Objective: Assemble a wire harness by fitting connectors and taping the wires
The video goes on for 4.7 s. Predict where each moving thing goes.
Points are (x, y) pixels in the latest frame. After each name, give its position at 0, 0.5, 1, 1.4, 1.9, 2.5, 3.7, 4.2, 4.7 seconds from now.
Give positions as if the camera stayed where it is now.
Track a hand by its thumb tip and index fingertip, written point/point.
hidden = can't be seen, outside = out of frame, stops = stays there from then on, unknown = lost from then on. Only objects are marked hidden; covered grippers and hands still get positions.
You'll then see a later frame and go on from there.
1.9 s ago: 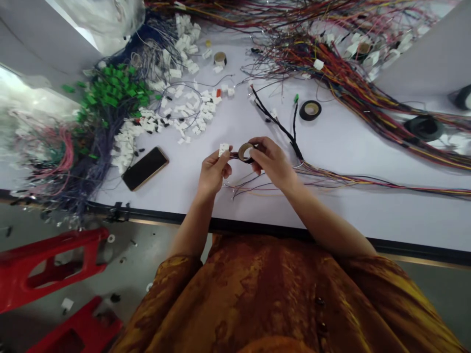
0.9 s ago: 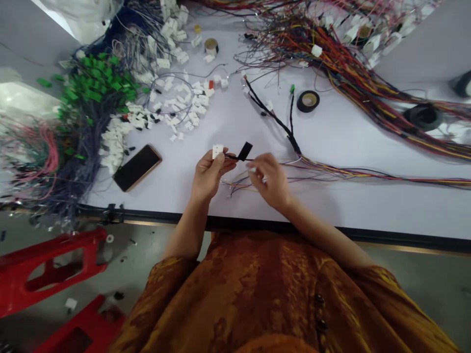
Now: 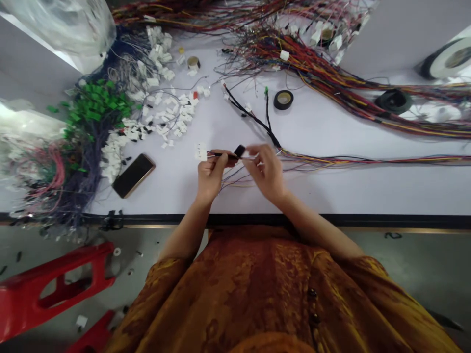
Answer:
small black tape roll: (240, 152) (248, 149) (264, 154) (261, 148) (269, 166) (264, 166) (282, 155) hidden hidden
branched wire harness: (281, 152) (282, 153) (284, 152) (285, 149) (287, 156) (281, 156) (290, 159) (289, 154) (286, 146)
left hand: (228, 153)/(233, 156) (235, 155)/(237, 158) (245, 145)/(246, 148) (249, 154)/(249, 156) (239, 140)/(238, 146) (252, 160)/(253, 159) (275, 154)/(271, 151) (269, 155)/(266, 155) (269, 151)/(265, 151)
right hand: (240, 161)/(240, 152) (252, 157)/(254, 151) (264, 160)/(261, 150) (266, 145)/(265, 143) (274, 173)/(269, 158) (263, 159)/(266, 159) (286, 143)/(281, 137) (272, 161)/(271, 156) (301, 139)/(304, 128)

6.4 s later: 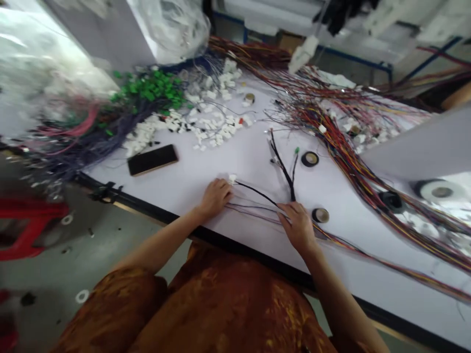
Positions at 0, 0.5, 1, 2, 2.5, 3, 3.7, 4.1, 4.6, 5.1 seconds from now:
branched wire harness: (294, 204) (294, 187) (295, 205) (294, 209) (283, 213) (283, 215) (283, 212) (285, 211) (296, 209) (297, 208)
white plastic connector: hidden hidden hidden (231, 226) (215, 222) (216, 220) (219, 221) (222, 224) (225, 227) (222, 225)
left hand: (233, 193)/(229, 194) (227, 179)/(224, 176) (209, 136)/(211, 136) (230, 224)/(233, 219) (212, 214)/(219, 215) (213, 217)/(220, 216) (217, 219)/(221, 219) (223, 224)/(225, 222) (226, 228)/(226, 224) (223, 226)/(221, 223)
right hand: (278, 212)/(276, 204) (280, 182)/(286, 178) (297, 213)/(295, 214) (250, 212)/(251, 214) (227, 218)/(229, 219) (226, 225)/(228, 228) (228, 229)/(231, 234) stops

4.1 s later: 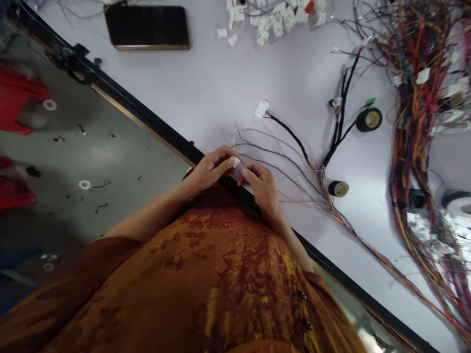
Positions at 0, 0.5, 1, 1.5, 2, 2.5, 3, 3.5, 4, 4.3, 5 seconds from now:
branched wire harness: (322, 171) (329, 174) (330, 174) (327, 174) (334, 172) (325, 170) stops
white plastic connector: (235, 162) (236, 167) (234, 163) (233, 166) (230, 152) (230, 150) (231, 153) (235, 161) (226, 163) (226, 164) (231, 151)
left hand: (237, 161)/(239, 160) (237, 168)/(238, 164) (235, 164)/(233, 160) (235, 166)/(234, 164) (231, 150)/(231, 151) (232, 146)/(233, 149) (231, 151)/(234, 152) (235, 161)/(237, 160) (226, 161)/(229, 161) (226, 163)/(229, 163) (230, 148)/(234, 151)
right hand: (242, 170)/(242, 177) (242, 173)/(238, 176) (245, 171)/(239, 177) (282, 185)/(276, 186) (243, 153)/(244, 162) (242, 158)/(242, 164) (242, 160)/(242, 167) (239, 165)/(238, 172) (242, 161)/(242, 160) (237, 156)/(233, 161) (246, 142)/(248, 145)

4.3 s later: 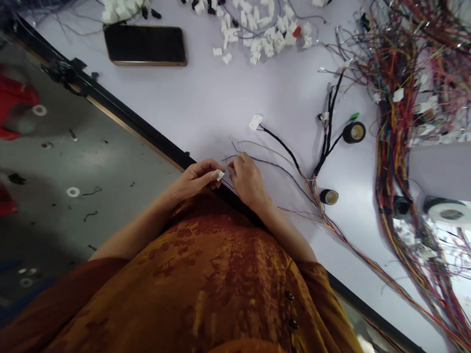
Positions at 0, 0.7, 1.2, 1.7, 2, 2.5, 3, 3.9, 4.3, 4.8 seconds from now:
white plastic connector: (220, 175) (225, 162) (226, 160) (226, 160) (226, 160) (227, 161) (230, 164) (232, 168) (233, 168) (228, 165)
left hand: (220, 174)/(223, 174) (224, 160)/(228, 162) (226, 155)/(228, 160) (227, 157)/(228, 161) (226, 156)/(228, 160) (227, 157)/(229, 160) (232, 163)/(232, 161) (232, 168)/(234, 167) (233, 162)/(232, 166) (228, 158)/(231, 163)
right hand: (231, 166)/(227, 170) (240, 154)/(241, 157) (240, 164)/(239, 169) (241, 165)/(241, 168) (239, 167)/(239, 171) (238, 169)/(238, 174) (237, 171)/(236, 179) (235, 173)/(234, 178) (237, 173)/(233, 180) (236, 174)/(236, 176)

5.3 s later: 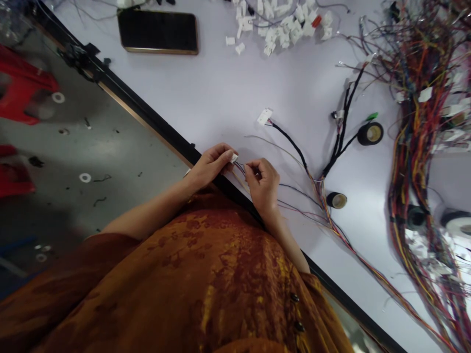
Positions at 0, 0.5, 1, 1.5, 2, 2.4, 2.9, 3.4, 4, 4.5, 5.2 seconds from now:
left hand: (235, 152)/(235, 158) (237, 157)/(236, 161) (237, 159)/(237, 163) (239, 162)/(238, 164) (237, 160)/(237, 163) (231, 149)/(232, 156) (233, 148)/(233, 156) (234, 152)/(233, 158) (238, 158)/(237, 163) (233, 190)/(234, 188) (229, 186)/(232, 183)
right hand: (246, 166)/(246, 171) (244, 167)/(242, 174) (243, 166)/(242, 175) (242, 168)/(241, 175) (239, 169)/(239, 175) (255, 137)/(256, 139) (245, 160)/(245, 167) (244, 164)/(243, 170) (243, 169)/(240, 175) (231, 167)/(235, 168) (243, 169)/(238, 174)

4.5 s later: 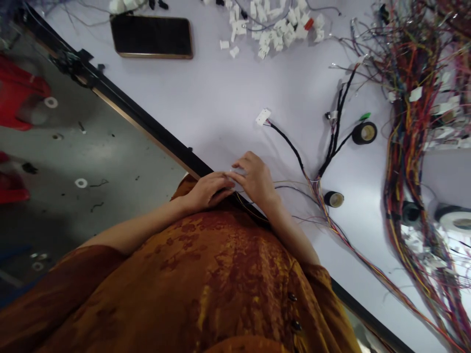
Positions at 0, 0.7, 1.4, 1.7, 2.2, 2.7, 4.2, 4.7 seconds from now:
white plastic connector: hidden hidden (241, 153) (243, 156) (245, 158) (245, 160) (247, 134) (248, 129)
left hand: (232, 193)/(233, 191) (228, 189)/(231, 186) (244, 145)/(245, 153) (246, 150)/(244, 155) (248, 155)/(242, 160) (248, 157)/(243, 162) (258, 145)/(252, 143) (255, 140)/(250, 142)
right hand: (229, 171)/(233, 171) (241, 172)/(236, 177) (250, 162)/(248, 167) (250, 162)/(252, 170) (249, 167)/(248, 174) (250, 165)/(246, 172) (255, 151)/(251, 157) (343, 196)/(350, 193)

